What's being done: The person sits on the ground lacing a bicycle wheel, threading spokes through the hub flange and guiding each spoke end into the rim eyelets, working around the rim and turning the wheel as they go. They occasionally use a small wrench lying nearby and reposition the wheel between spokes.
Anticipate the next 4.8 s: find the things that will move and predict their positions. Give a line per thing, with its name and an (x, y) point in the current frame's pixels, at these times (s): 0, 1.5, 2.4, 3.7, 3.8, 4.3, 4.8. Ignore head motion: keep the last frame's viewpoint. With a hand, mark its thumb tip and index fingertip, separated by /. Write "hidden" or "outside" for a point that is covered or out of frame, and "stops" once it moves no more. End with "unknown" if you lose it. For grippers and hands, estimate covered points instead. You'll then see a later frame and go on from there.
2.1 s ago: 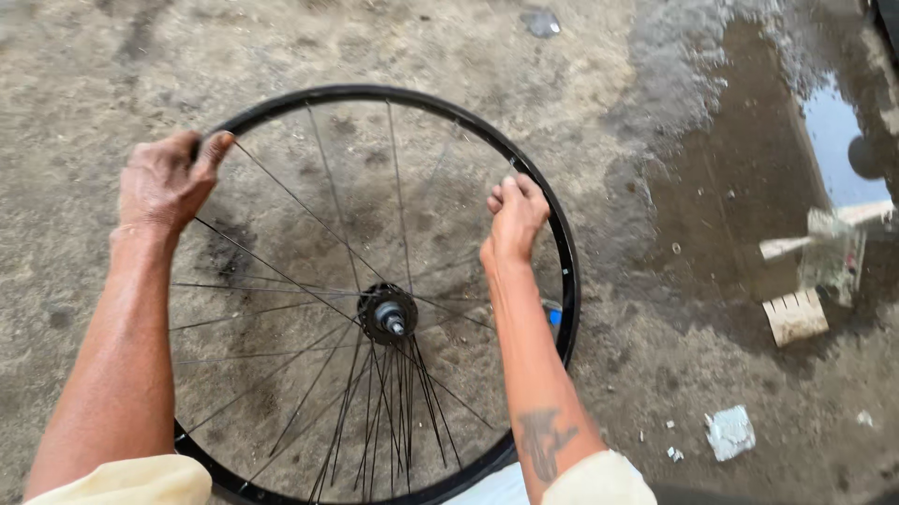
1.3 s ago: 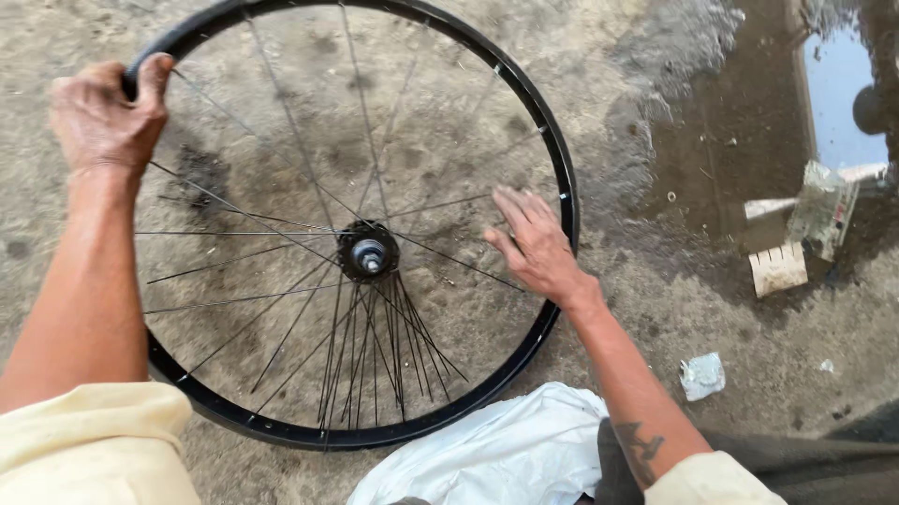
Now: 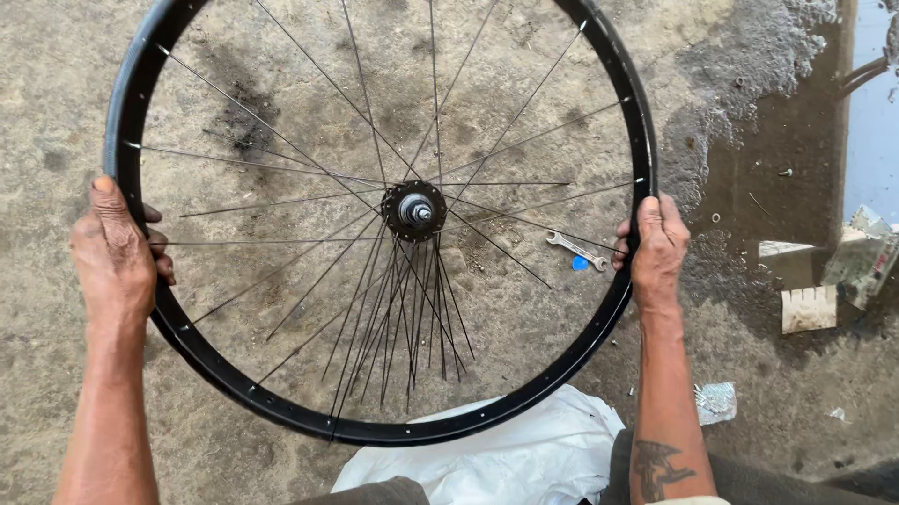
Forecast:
black bicycle wheel with hub and spokes: (399, 199) (382, 191) stops
left hand: (116, 185)/(166, 229) (577, 234)/(584, 242) (598, 228)/(588, 235) (606, 227)/(600, 234) (608, 226)/(602, 233) (609, 230)/(607, 238) (609, 237)/(607, 242)
right hand: (642, 202)/(628, 212) (643, 218)/(629, 195) (715, 238)/(703, 204) (617, 340)/(624, 331) (623, 344)/(625, 334) (665, 262)/(661, 251) (646, 260)/(652, 250)

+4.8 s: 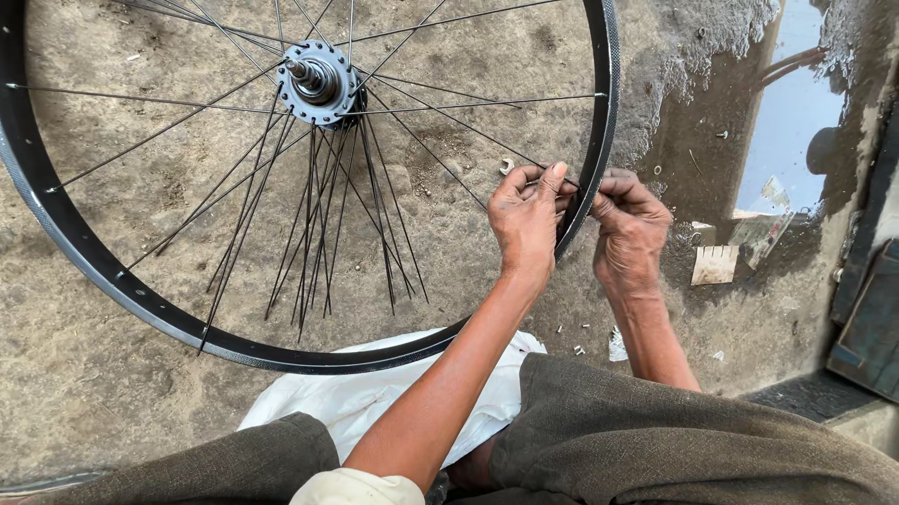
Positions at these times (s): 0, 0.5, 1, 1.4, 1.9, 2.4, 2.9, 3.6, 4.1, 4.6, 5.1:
left hand: (559, 167)/(555, 175) (559, 163)/(555, 173) (539, 156)/(532, 166) (529, 146)/(524, 158) (531, 159)/(509, 155) (544, 142)/(527, 146) (548, 143)/(533, 148) (546, 145)/(531, 156) (541, 146)/(535, 151) (552, 136)/(535, 140) (545, 169)/(542, 158)
right hand: (591, 194)/(598, 185) (588, 193)/(595, 183) (572, 183)/(577, 177) (561, 175)/(562, 173) (551, 171)/(558, 167) (556, 168)/(561, 161) (553, 165)/(557, 163) (551, 166)/(552, 164) (551, 172)/(556, 159) (559, 168)/(562, 148) (575, 186)/(565, 167)

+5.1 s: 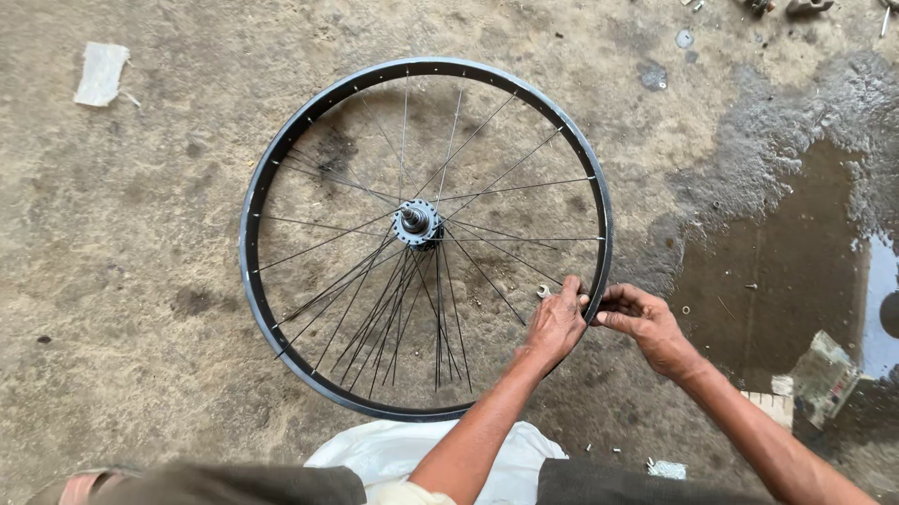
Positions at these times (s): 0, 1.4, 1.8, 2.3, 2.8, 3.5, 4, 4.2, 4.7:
left hand: (579, 302)/(577, 293) (403, 244)/(388, 237) (406, 254)/(396, 234) (409, 254)/(390, 240) (375, 258)/(374, 239) (387, 255)/(384, 237) (402, 252)/(397, 252) (392, 258)/(392, 260) (408, 265)/(414, 263)
right hand: (604, 319)/(597, 302) (448, 249)/(445, 231) (430, 238)/(436, 229) (536, 314)/(532, 294) (525, 318)/(528, 305) (516, 317)/(519, 309) (507, 322)/(509, 313) (505, 324)/(508, 319) (497, 328)/(499, 322)

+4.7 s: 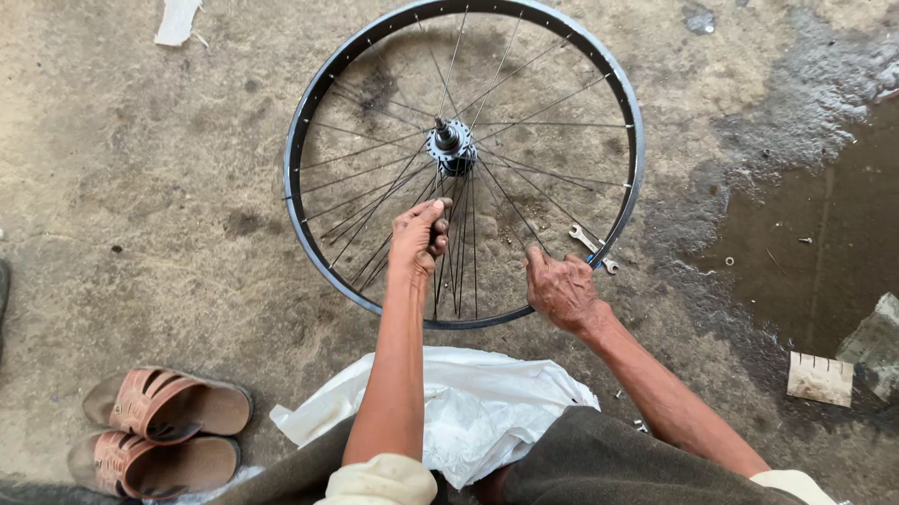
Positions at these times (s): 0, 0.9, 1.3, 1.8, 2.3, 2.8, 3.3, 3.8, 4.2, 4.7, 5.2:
left hand: (443, 197)/(450, 198) (438, 186)/(449, 184) (497, 239)/(497, 240) (525, 273)/(522, 266) (519, 276)/(503, 268) (520, 267)/(511, 260) (552, 262)/(544, 254) (570, 255)/(565, 256) stops
right hand: (530, 265)/(532, 260) (523, 274)/(523, 268) (514, 274)/(518, 274) (530, 305)/(524, 295) (565, 298)/(558, 288) (681, 448)/(681, 437) (648, 404)/(652, 400) (648, 395)/(652, 390) (605, 293)/(600, 282) (593, 272)/(600, 268) (589, 276)/(597, 273)

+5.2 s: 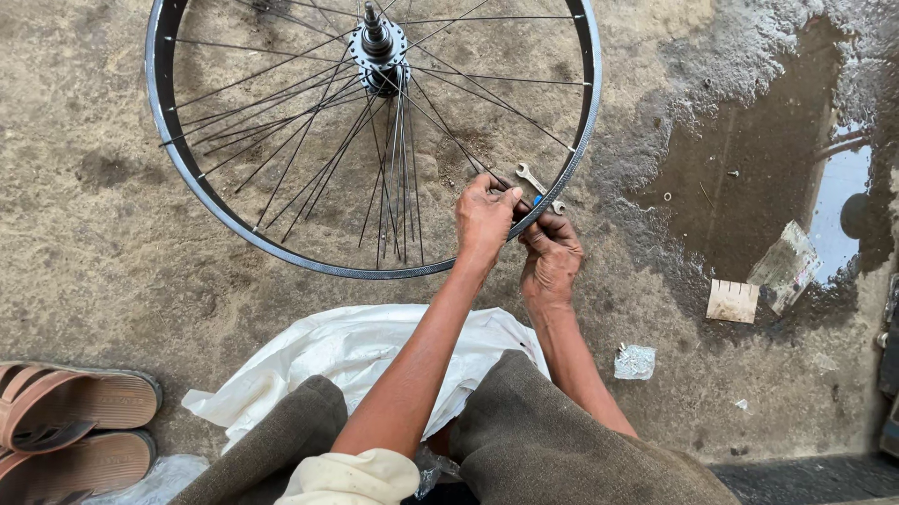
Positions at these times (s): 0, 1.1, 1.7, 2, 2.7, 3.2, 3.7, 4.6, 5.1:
black bicycle wheel with hub and spokes: (378, 59) (383, 63) (419, 79) (418, 79) (403, 73) (381, 59) stops
small silver spoke nipple: hidden (519, 211) (505, 207) (501, 203) hidden hidden hidden hidden hidden
left hand: (518, 190)/(512, 191) (491, 179)/(483, 180) (466, 162)/(455, 164) (466, 163)/(456, 164) (471, 168)/(461, 171) (496, 180)/(488, 179) (518, 187)/(511, 187) (514, 186)/(492, 184) (531, 191)/(527, 186)
right hand: (534, 216)/(542, 211) (528, 215)/(522, 214) (505, 205)/(509, 204) (502, 200)/(505, 198) (501, 200)/(504, 198) (519, 205)/(520, 204) (544, 212)/(537, 205) (540, 211)/(544, 207) (530, 204)/(538, 199)

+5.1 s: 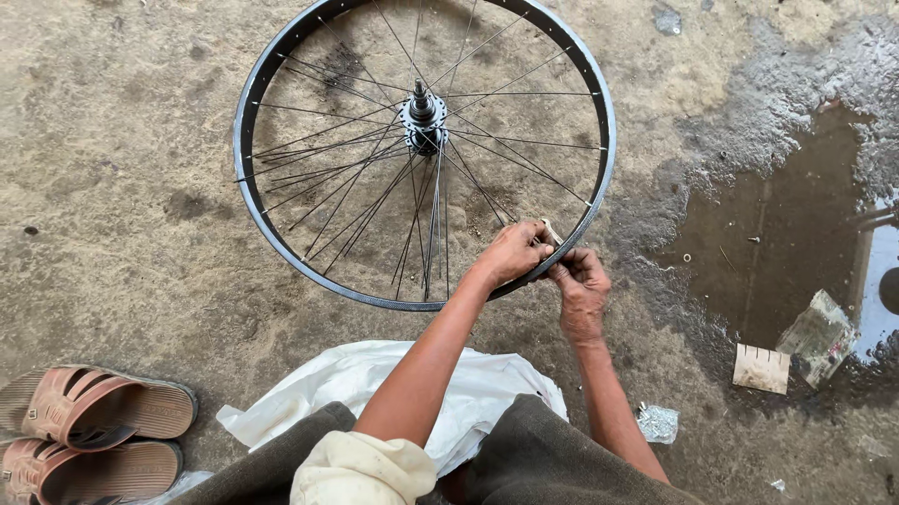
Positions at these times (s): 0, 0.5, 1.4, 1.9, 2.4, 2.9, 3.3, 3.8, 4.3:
left hand: (553, 247)/(549, 242) (555, 245)/(546, 250) (555, 240)/(543, 252) (546, 246)/(544, 245) (535, 242)/(524, 252) (546, 245)/(542, 248) (556, 240)/(542, 255) (560, 236)/(544, 236) (487, 231)/(491, 243)
right hand: (550, 259)/(558, 255) (552, 259)/(556, 259) (549, 262)/(556, 257) (553, 269)/(562, 258) (613, 413)/(612, 403) (577, 384)/(581, 377) (591, 348)/(580, 344) (567, 275)/(552, 273) (555, 271)/(550, 270)

